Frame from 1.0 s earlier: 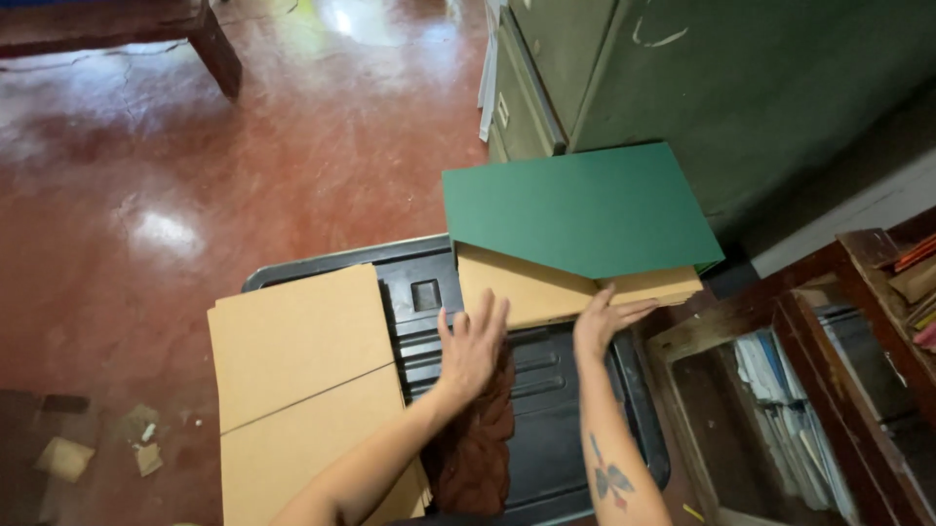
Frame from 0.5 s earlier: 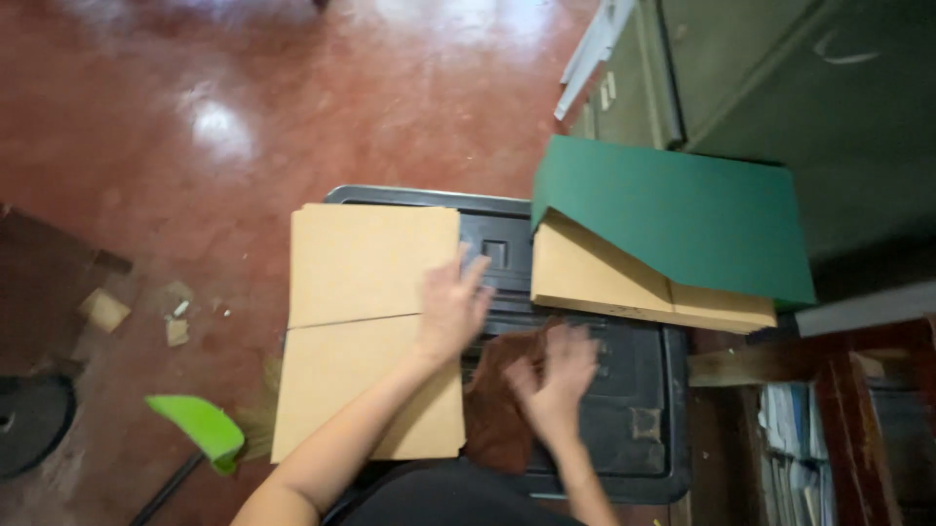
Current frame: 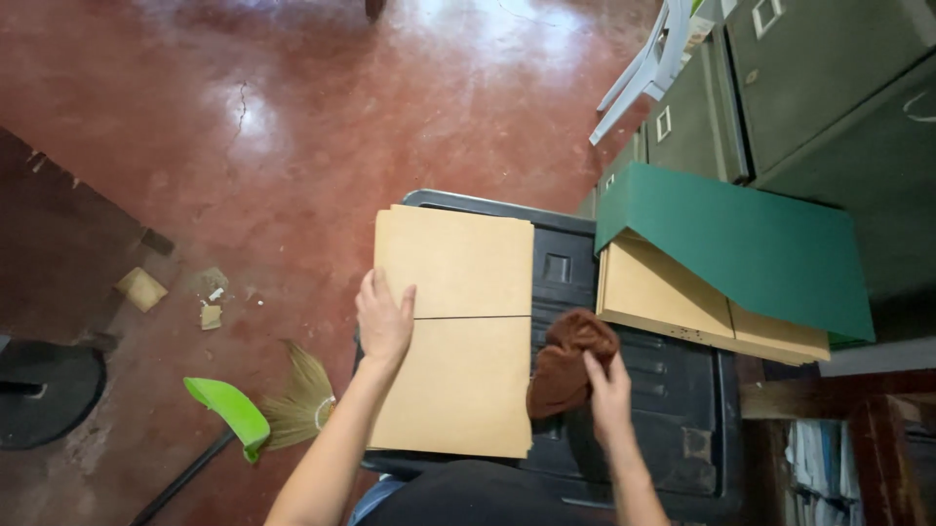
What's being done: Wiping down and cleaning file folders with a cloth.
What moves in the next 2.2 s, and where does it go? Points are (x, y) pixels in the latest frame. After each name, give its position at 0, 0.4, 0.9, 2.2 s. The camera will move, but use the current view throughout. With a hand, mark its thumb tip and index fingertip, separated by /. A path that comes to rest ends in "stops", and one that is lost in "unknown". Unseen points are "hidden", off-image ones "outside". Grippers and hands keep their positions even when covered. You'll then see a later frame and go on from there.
brown cloth: (567, 362) (453, 351) (446, 253) (430, 367)
manila folder with elastic cord: (453, 327) (453, 327) (453, 327) (463, 288)
left hand: (410, 287)/(378, 269) (421, 271)/(387, 250) (402, 270)/(385, 249) (399, 269)/(450, 287)
right hand: (578, 357)/(584, 338) (436, 393)/(431, 337) (409, 269)/(414, 232) (408, 403)/(403, 329)

